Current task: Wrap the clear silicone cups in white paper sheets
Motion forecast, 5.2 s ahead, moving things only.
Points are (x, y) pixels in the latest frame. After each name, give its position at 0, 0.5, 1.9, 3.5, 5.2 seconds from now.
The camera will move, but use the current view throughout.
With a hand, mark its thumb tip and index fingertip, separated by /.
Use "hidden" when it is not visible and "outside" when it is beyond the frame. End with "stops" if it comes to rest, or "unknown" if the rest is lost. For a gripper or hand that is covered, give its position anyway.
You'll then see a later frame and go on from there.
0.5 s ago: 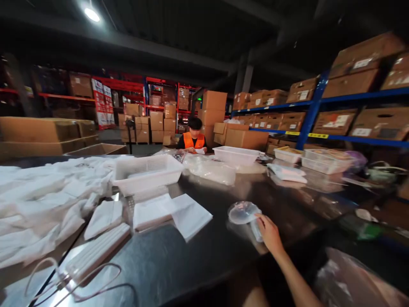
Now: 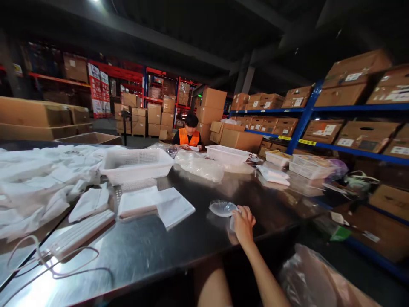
white paper wrapper: (174, 207) (174, 207) (179, 200) (188, 204) (184, 205)
clear silicone cup: (223, 208) (237, 192) (184, 214) hidden hidden
right hand: (234, 214)/(230, 212) (251, 203)/(245, 202) (192, 221)/(188, 222) (176, 219)/(175, 217) (176, 220)/(177, 221)

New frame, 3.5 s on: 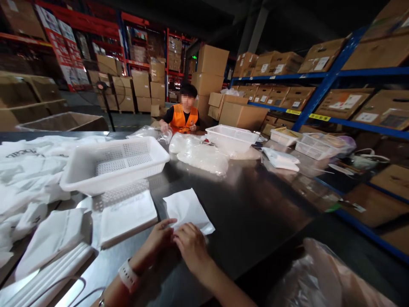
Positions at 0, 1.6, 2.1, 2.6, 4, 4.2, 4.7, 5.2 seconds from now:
white paper wrapper: (189, 212) (185, 212) (195, 226) (202, 226) (199, 232) (197, 235) (201, 234) (199, 246)

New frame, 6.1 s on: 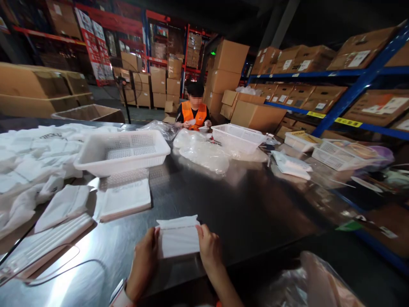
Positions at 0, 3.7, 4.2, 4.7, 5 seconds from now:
plastic bag of silicone cups: (206, 155) (205, 155) (198, 182) (193, 196) (196, 192)
right hand: (198, 224)/(198, 233) (214, 176)/(216, 173) (173, 213)/(166, 204) (231, 180)/(229, 175) (243, 191)/(238, 191)

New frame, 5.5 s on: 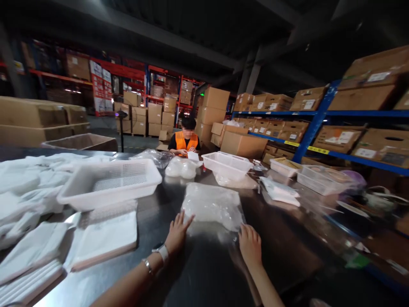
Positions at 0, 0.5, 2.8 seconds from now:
left hand: (181, 234)/(192, 216) (126, 237)/(130, 229) (141, 249)/(155, 242)
right hand: (241, 235)/(239, 227) (209, 227)/(204, 226) (188, 216)/(179, 216)

